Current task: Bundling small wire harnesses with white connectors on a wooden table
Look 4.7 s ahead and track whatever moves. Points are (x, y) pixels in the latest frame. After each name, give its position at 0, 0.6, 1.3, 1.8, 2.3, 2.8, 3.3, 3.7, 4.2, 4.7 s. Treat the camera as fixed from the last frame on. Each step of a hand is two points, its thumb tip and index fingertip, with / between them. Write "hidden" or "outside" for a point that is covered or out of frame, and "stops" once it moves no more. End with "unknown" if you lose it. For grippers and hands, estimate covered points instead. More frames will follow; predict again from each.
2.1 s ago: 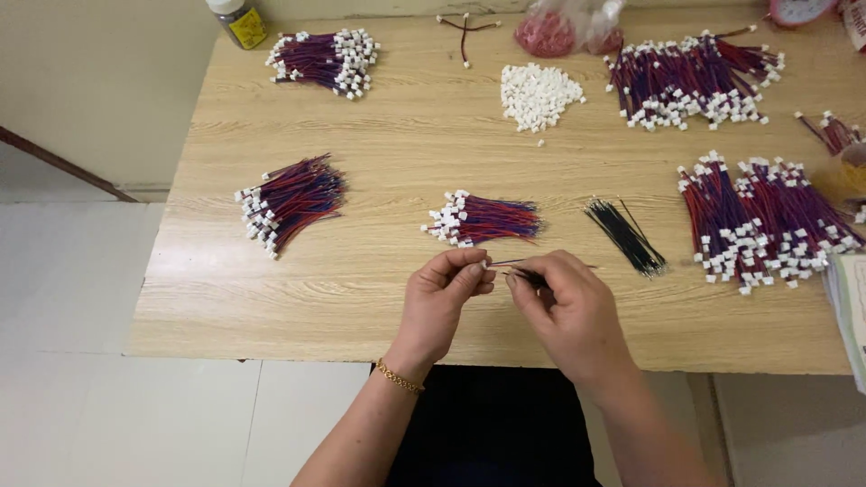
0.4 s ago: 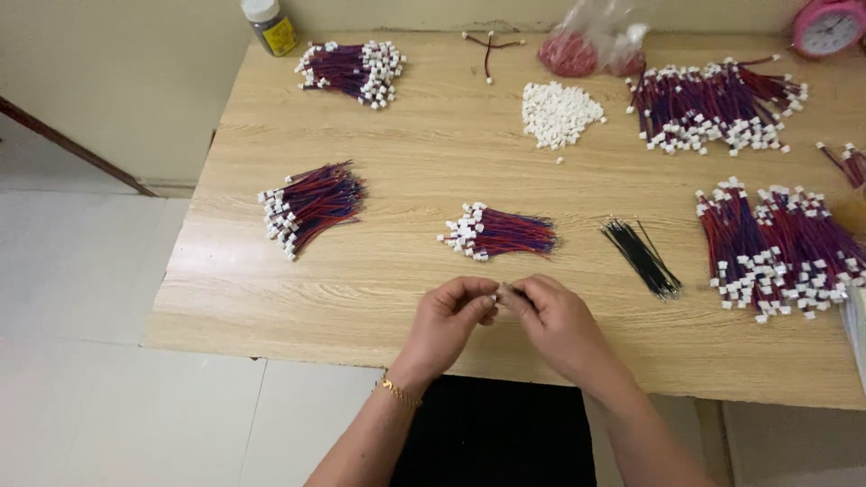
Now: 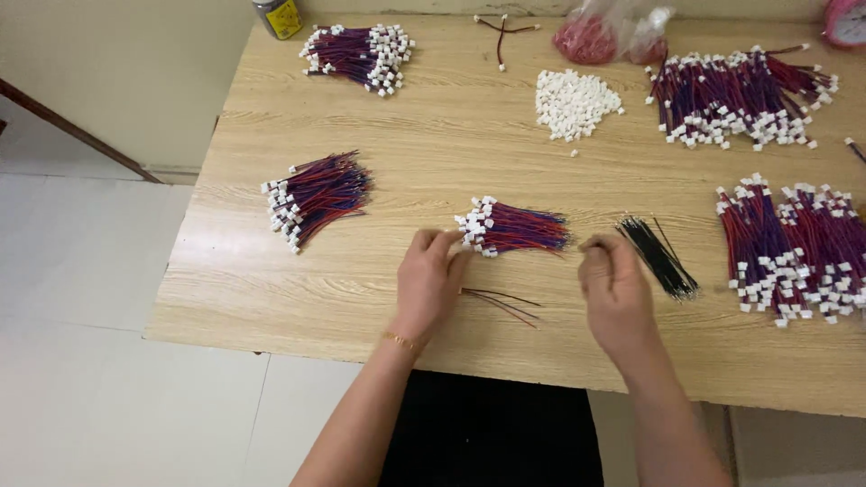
small bunch of black wires: (595, 249) (529, 265) (530, 282) (532, 286) (520, 288) (515, 290) (577, 251) (556, 260) (527, 281) (526, 277)
wire harness with white connector: hidden (501, 258) (510, 293) (509, 294) (505, 293) (500, 290) (506, 295) (506, 295) hidden hidden
wire harness with white connector: hidden hidden hidden hidden hidden hidden hidden (507, 228) (518, 292) (524, 318)
left hand: (465, 255)/(462, 238) (477, 256)/(479, 249) (489, 280)/(497, 279) (485, 274)/(499, 277) (486, 280)/(496, 284) (488, 285)/(492, 288) (490, 234)/(488, 217) (496, 229)/(496, 220) (502, 278)/(501, 265) (492, 273)/(497, 269)
right hand: (593, 249)/(579, 249) (530, 270)/(520, 265) (510, 289)/(507, 283) (509, 288)/(515, 286) (506, 289)/(511, 289) (498, 292)/(499, 289) (578, 249)/(565, 254) (552, 264)/(545, 268) (520, 282)/(515, 280) (513, 276)/(510, 277)

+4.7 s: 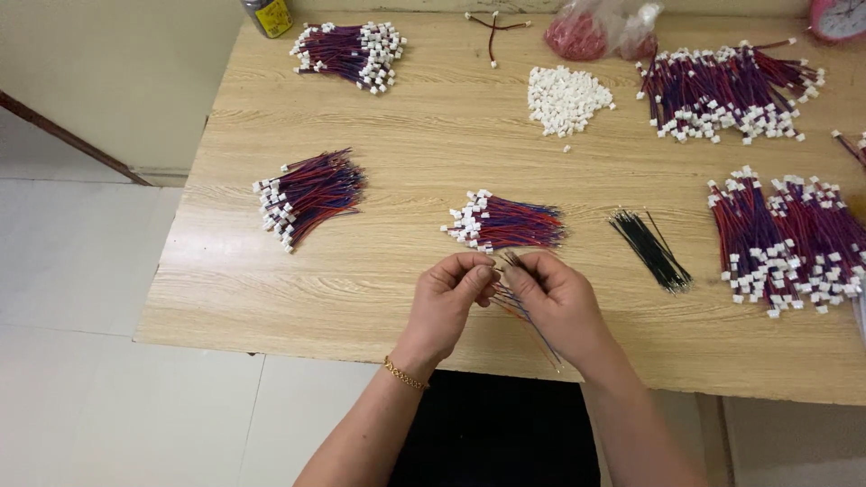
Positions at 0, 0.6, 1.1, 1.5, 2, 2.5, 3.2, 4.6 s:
small bunch of black wires: (522, 269) (528, 272) (525, 275) (523, 274) (519, 275) (598, 237) (562, 253) (524, 270)
wire harness with white connector: (521, 311) (506, 279) (502, 280) (500, 279) (499, 285) (498, 284) (498, 284) hidden
left hand: (488, 267)/(493, 262) (481, 266)/(487, 255) (483, 269)/(489, 258) (482, 275)/(487, 262) (485, 282)/(488, 269) (470, 245)/(469, 228) (482, 232)/(479, 223) (481, 268)/(490, 260)
right hand: (509, 269)/(506, 270) (505, 271)/(506, 268) (500, 272)/(499, 273) (498, 274)/(502, 275) (502, 274)/(501, 273) (590, 240)/(577, 244) (557, 260)/(552, 251) (509, 273)/(512, 270)

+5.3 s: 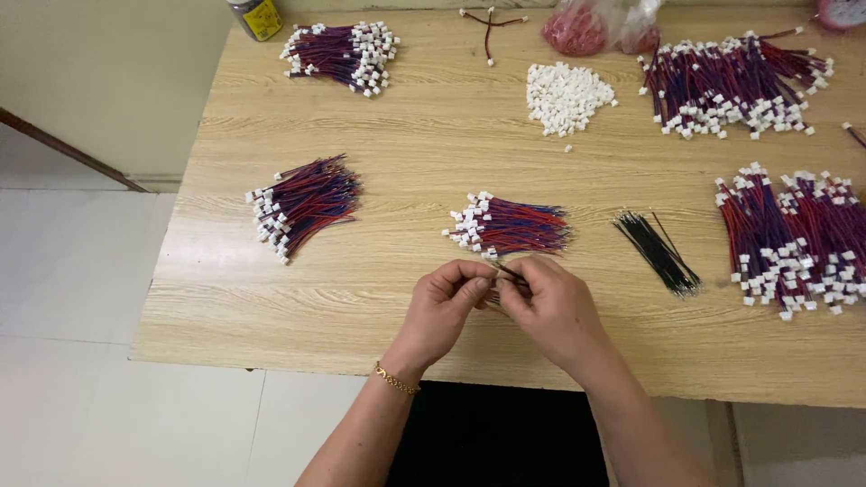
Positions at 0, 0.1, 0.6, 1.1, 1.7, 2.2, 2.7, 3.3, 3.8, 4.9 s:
small bunch of black wires: (516, 277) (515, 279) (510, 283) (535, 264) (574, 253) (554, 273) (537, 285) (529, 284) (552, 274) (535, 284)
wire harness with white connector: hidden hidden hidden hidden hidden (508, 242) (515, 267) (511, 280) (513, 286) hidden
left hand: (485, 280)/(493, 271) (486, 280)/(493, 273) (480, 286)/(482, 278) (475, 278)/(477, 273) (487, 266)/(487, 254) (476, 243)/(479, 234) (482, 272)/(488, 263) (492, 281)/(499, 274) (482, 284)/(487, 280) (480, 275)/(477, 262)
right hand: (498, 284)/(503, 278) (496, 284)/(502, 280) (496, 285)/(498, 279) (530, 273)/(519, 274) (567, 261)/(555, 266) (530, 274)/(530, 269) (516, 279)/(513, 274) (513, 287)/(515, 287) (542, 268)/(535, 271) (518, 289)/(518, 286)

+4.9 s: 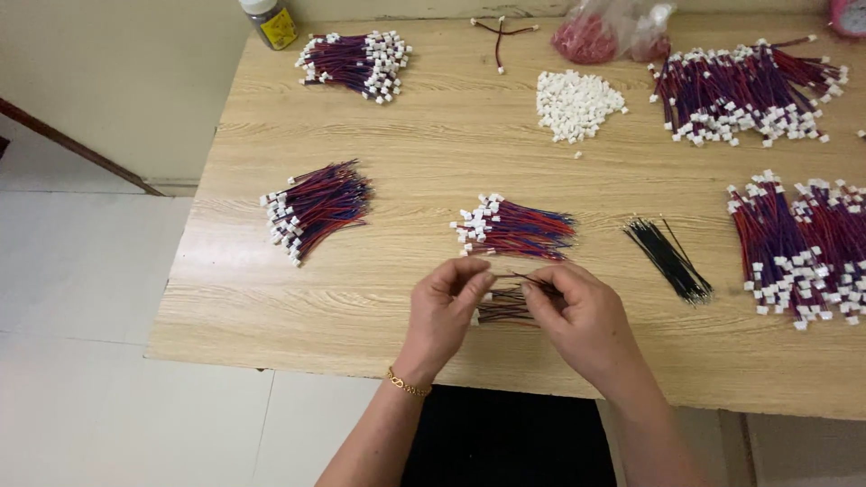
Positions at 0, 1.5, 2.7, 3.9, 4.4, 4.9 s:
left hand: (489, 276)/(487, 264) (488, 289)/(492, 283) (490, 285)/(481, 272) (491, 285)/(494, 275) (507, 294)/(509, 282) (491, 290)/(496, 281)
right hand: (527, 290)/(527, 287) (541, 277)/(531, 284) (518, 289)/(517, 282) (511, 286)/(515, 287) (514, 287)/(516, 290) (523, 279)/(518, 281)

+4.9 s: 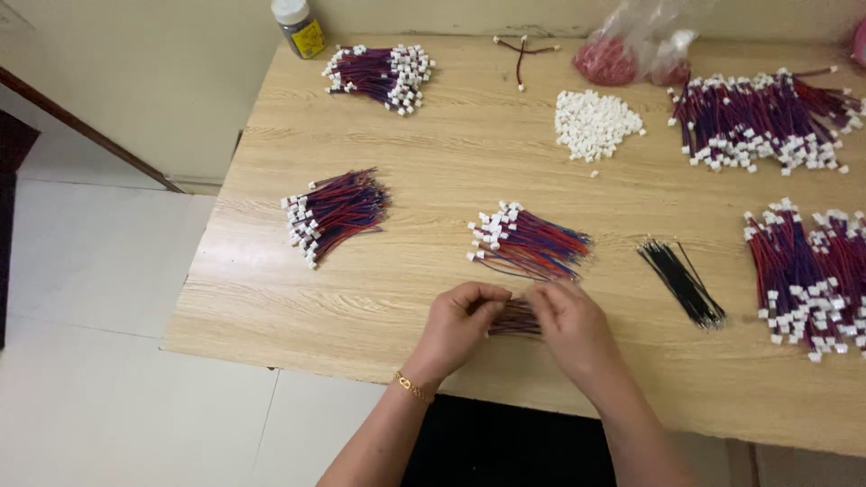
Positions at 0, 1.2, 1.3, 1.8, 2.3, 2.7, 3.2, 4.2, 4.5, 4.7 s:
small bunch of black wires: hidden hidden hidden hidden hidden hidden hidden (666, 264) (692, 247) (686, 237)
left hand: (500, 303)/(505, 294) (479, 278)/(482, 271) (485, 280)/(489, 273) (486, 283)/(496, 276) (491, 287)/(493, 271) (492, 284)/(494, 270) (502, 284)/(504, 271) (515, 337)/(520, 322) (530, 344)/(523, 299) (533, 292)/(529, 250)
right hand: (533, 294)/(528, 296) (517, 294)/(516, 293) (511, 292)/(510, 291) (514, 293)/(514, 294) (515, 297)/(520, 300) (517, 293)/(521, 296) (516, 287)/(518, 293) (676, 273)/(682, 277) (706, 263)/(706, 268) (706, 253)/(698, 250)

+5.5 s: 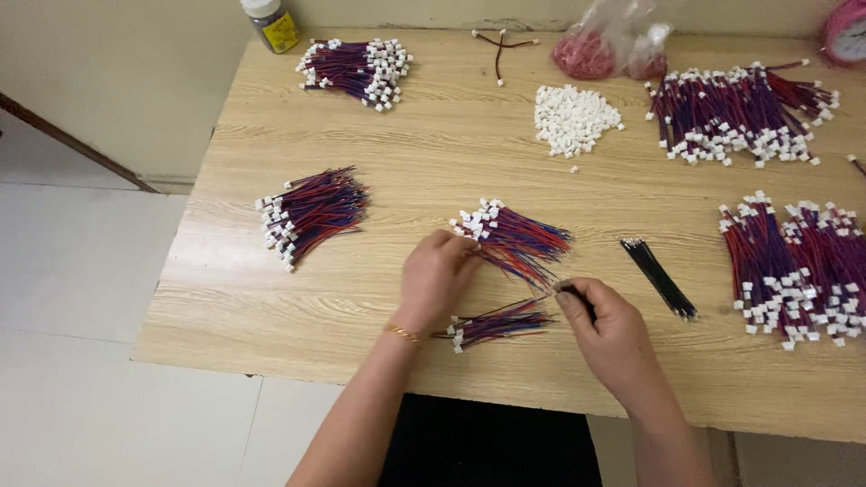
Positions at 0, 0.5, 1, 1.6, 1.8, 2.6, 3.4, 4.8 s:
small bunch of black wires: (575, 295) (575, 291) (543, 292) (540, 300) (540, 304) (526, 303) (590, 265) (538, 288)
wire harness with white connector: (506, 269) (509, 262) (521, 288) (522, 302) (520, 304) (516, 304) (505, 309) hidden
left hand: (479, 261)/(475, 246) (477, 245)/(474, 234) (496, 295)/(491, 287) (497, 298)/(501, 289) (495, 299)/(499, 290) (497, 303)/(500, 294) (455, 245)/(457, 232) (498, 296)/(501, 295)
right hand: (564, 289)/(557, 287) (553, 283)/(549, 277) (522, 289)/(526, 281) (528, 298)/(527, 290) (524, 304)/(521, 297) (516, 307)/(519, 306) (582, 264)/(579, 265) (523, 291)/(515, 289)

